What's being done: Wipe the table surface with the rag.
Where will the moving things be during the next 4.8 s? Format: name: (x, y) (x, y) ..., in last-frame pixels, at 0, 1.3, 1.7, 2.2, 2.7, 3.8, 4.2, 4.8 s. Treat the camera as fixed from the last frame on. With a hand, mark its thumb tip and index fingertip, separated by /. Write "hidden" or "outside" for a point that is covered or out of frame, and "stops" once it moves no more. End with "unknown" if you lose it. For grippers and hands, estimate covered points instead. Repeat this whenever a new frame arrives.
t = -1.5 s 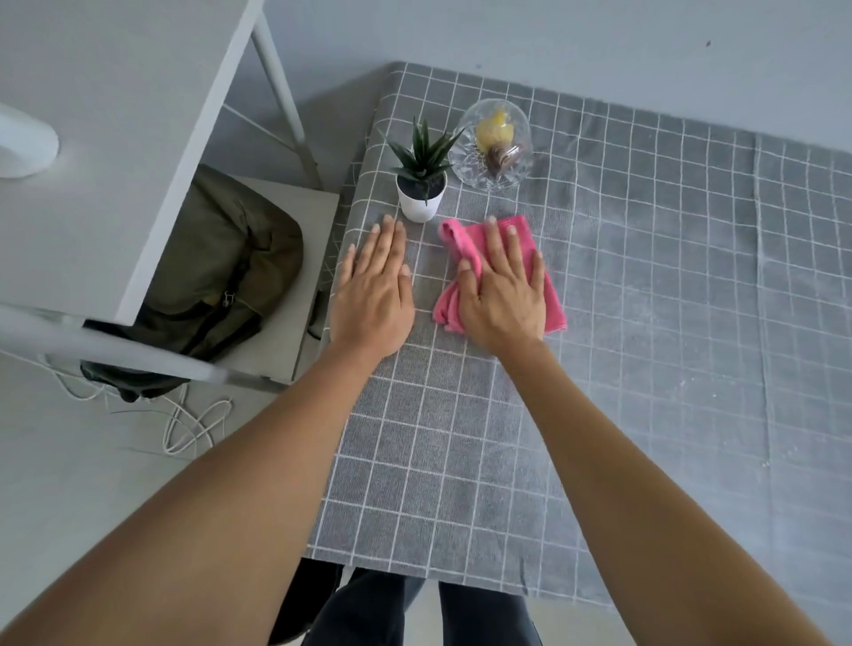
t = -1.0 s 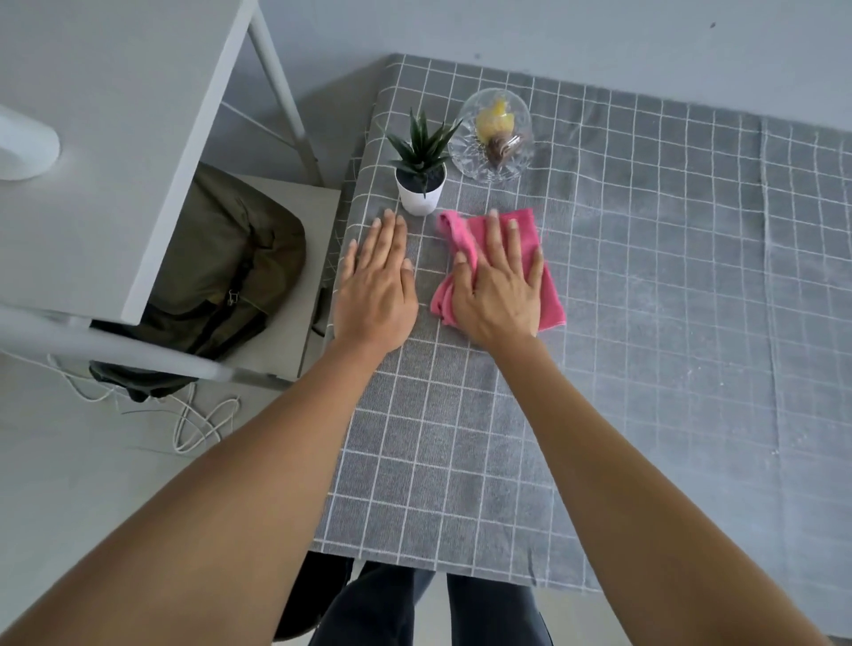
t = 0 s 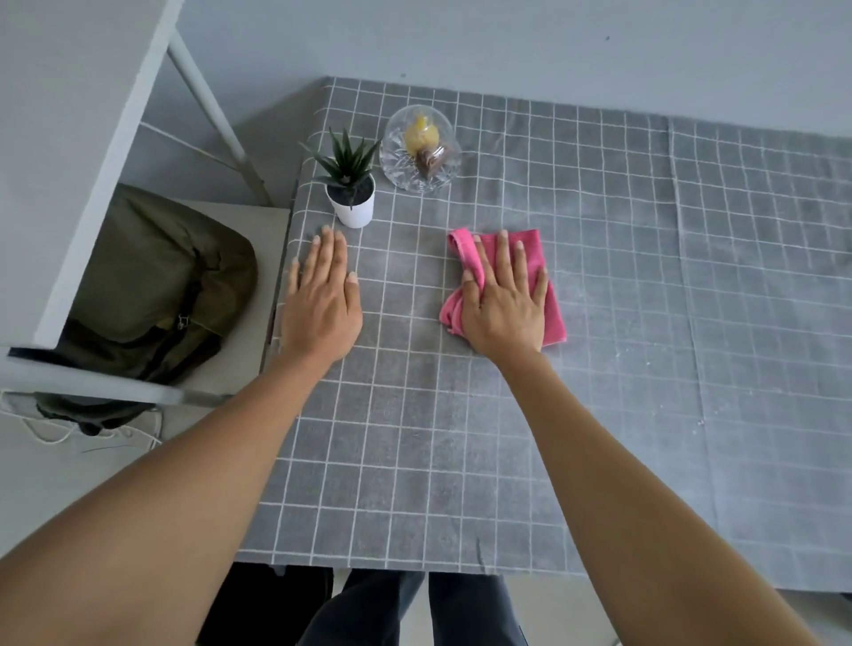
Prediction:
pink rag: (503, 285) (531, 242) (550, 244) (553, 266) (555, 287) (584, 325) (568, 329) (598, 401)
left hand: (347, 273)/(335, 233) (441, 258)/(439, 217) (442, 257)/(439, 217) (440, 257)/(439, 218) (449, 296)/(441, 254) (456, 303)/(453, 262) (484, 327)/(478, 287) (524, 376)/(504, 332)
right hand: (471, 273)/(483, 233) (501, 231)/(505, 196) (519, 231)/(525, 199) (522, 256)/(531, 219) (530, 263)/(552, 230) (554, 312)/(564, 273) (540, 320)/(547, 279) (570, 402)/(575, 353)

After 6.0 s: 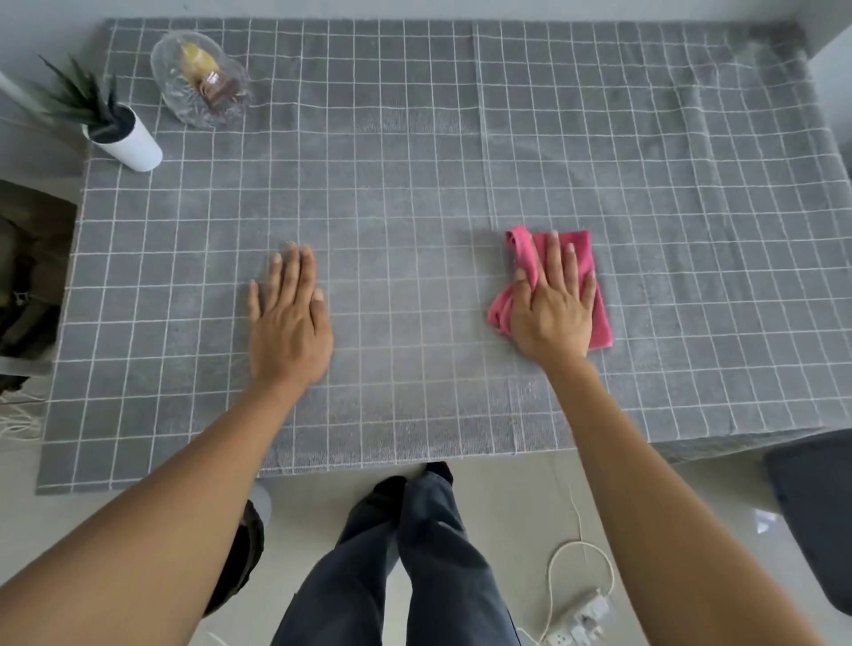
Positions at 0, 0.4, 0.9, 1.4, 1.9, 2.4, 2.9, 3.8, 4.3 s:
pink rag: (552, 289) (420, 311) (557, 291) (538, 296) (441, 351) (576, 369) (436, 409) (440, 428) (446, 437)
left hand: (312, 292)/(299, 250) (313, 294)/(302, 251) (313, 292)/(301, 251) (313, 294)/(301, 251) (334, 332)/(323, 289) (335, 360)/(329, 313) (311, 382)/(305, 334) (306, 382)/(301, 333) (256, 398)/(250, 347)
right hand: (523, 275)/(545, 236) (381, 310)/(382, 268) (530, 266)/(558, 237) (509, 279)/(531, 241) (404, 343)/(411, 296) (547, 344)/(573, 308) (406, 412)/(405, 360) (411, 426)/(415, 373) (417, 430)/(438, 379)

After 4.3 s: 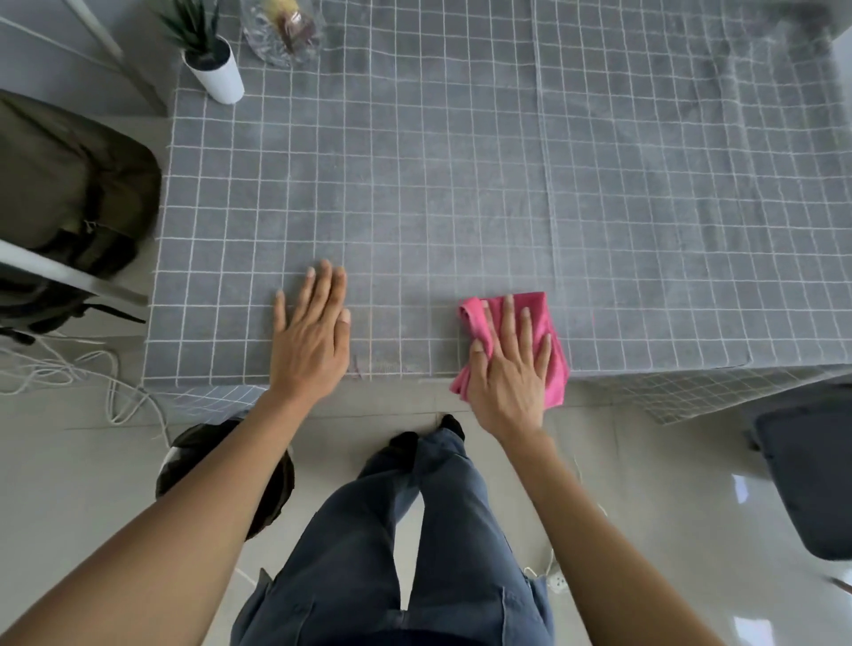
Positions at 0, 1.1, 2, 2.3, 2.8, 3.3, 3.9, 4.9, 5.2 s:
pink rag: (510, 349) (424, 366) (481, 319) (565, 332) (473, 250) (578, 229) (615, 212) (682, 221) (661, 209)
left hand: (340, 311)/(332, 268) (317, 314)/(311, 271) (316, 315)/(312, 272) (316, 314)/(313, 272) (366, 211)/(358, 175) (412, 178)/(403, 144) (412, 177)/(405, 142) (574, 189)/(567, 155) (573, 192)/(569, 156)
right hand: (485, 342)/(503, 300) (399, 368)/(408, 320) (455, 302)/(478, 261) (546, 306)/(569, 275) (451, 230)/(473, 196) (558, 207)/(576, 181) (588, 194)/(611, 160) (660, 202)/(690, 170) (633, 200)/(641, 162)

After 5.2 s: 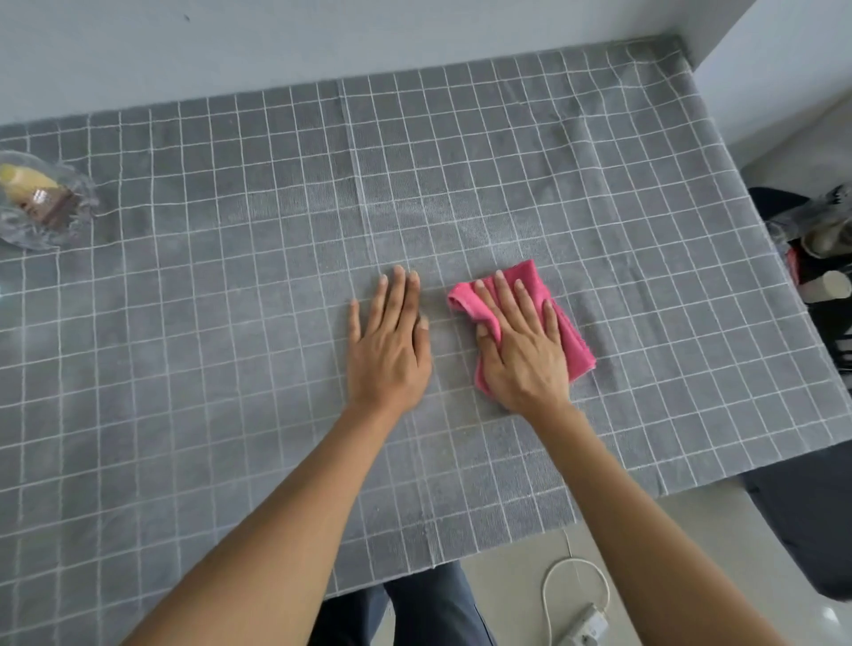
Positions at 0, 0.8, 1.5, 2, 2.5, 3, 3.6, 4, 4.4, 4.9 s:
pink rag: (519, 329) (442, 269) (386, 230) (299, 230) (402, 220) (495, 246) (536, 285) (515, 340) (505, 341) (518, 333)
left hand: (418, 322)/(407, 278) (273, 268)/(253, 229) (190, 233)/(177, 194) (191, 235)/(182, 198) (264, 225)/(252, 185) (349, 233)/(343, 193) (361, 260)/(346, 223) (385, 398)/(366, 348) (430, 405)/(415, 346) (518, 396)/(498, 334)
right hand: (486, 323)/(486, 275) (402, 251)/(418, 213) (349, 213)/(364, 176) (261, 225)/(260, 185) (364, 204)/(381, 167) (460, 221)/(483, 190) (503, 262)/(520, 231) (464, 330)/(488, 284) (546, 400)/(541, 330) (560, 372)/(553, 315)

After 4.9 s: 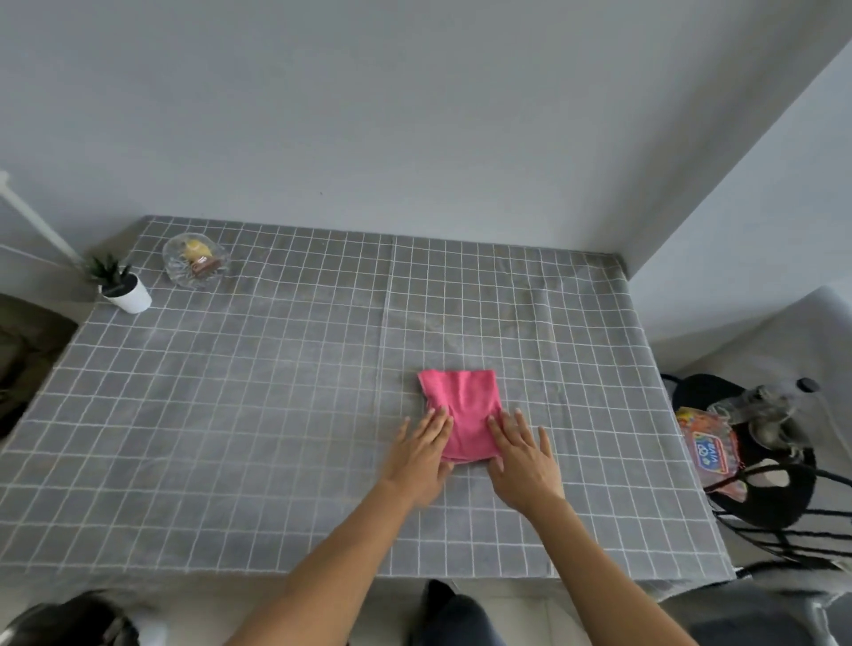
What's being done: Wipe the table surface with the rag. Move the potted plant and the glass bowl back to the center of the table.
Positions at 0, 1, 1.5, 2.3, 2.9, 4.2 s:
pink rag: (465, 413) (525, 415) (548, 459) (550, 504) (545, 505) (567, 477)
left hand: (454, 456)/(450, 409) (510, 416)/(507, 370) (549, 497)/(552, 455) (560, 515)/(546, 472) (548, 503)/(528, 453) (250, 446)/(232, 403)
right hand: (490, 449)/(493, 408) (582, 428)/(562, 395) (625, 520)/(602, 479) (603, 508)/(602, 463) (578, 488)/(580, 450) (382, 432)/(391, 393)

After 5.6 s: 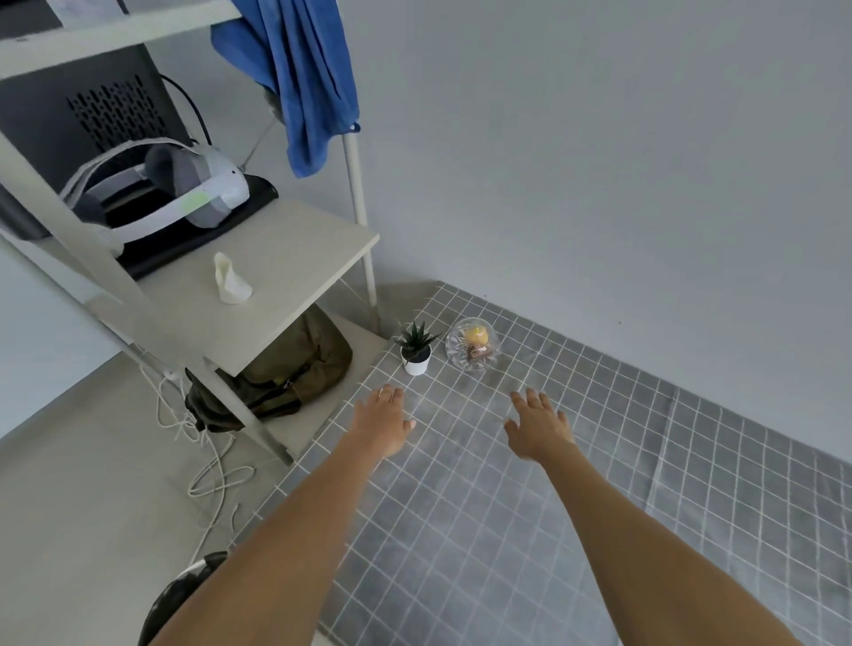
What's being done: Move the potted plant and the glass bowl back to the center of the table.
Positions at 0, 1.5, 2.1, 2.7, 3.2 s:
small plant in a white pot: (415, 352) (443, 380) (584, 451) (626, 487) (610, 484)
glass bowl with snacks: (473, 344) (512, 380) (684, 512) (693, 539) (692, 540)
left hand: (412, 416)/(398, 380) (452, 393)/(427, 343) (582, 475)/(582, 408) (636, 515)/(618, 455) (623, 515)/(594, 463)
right hand: (507, 416)/(515, 384) (486, 394)/(535, 360) (637, 518)/(722, 495) (650, 548)/(723, 519) (650, 546)/(733, 511)

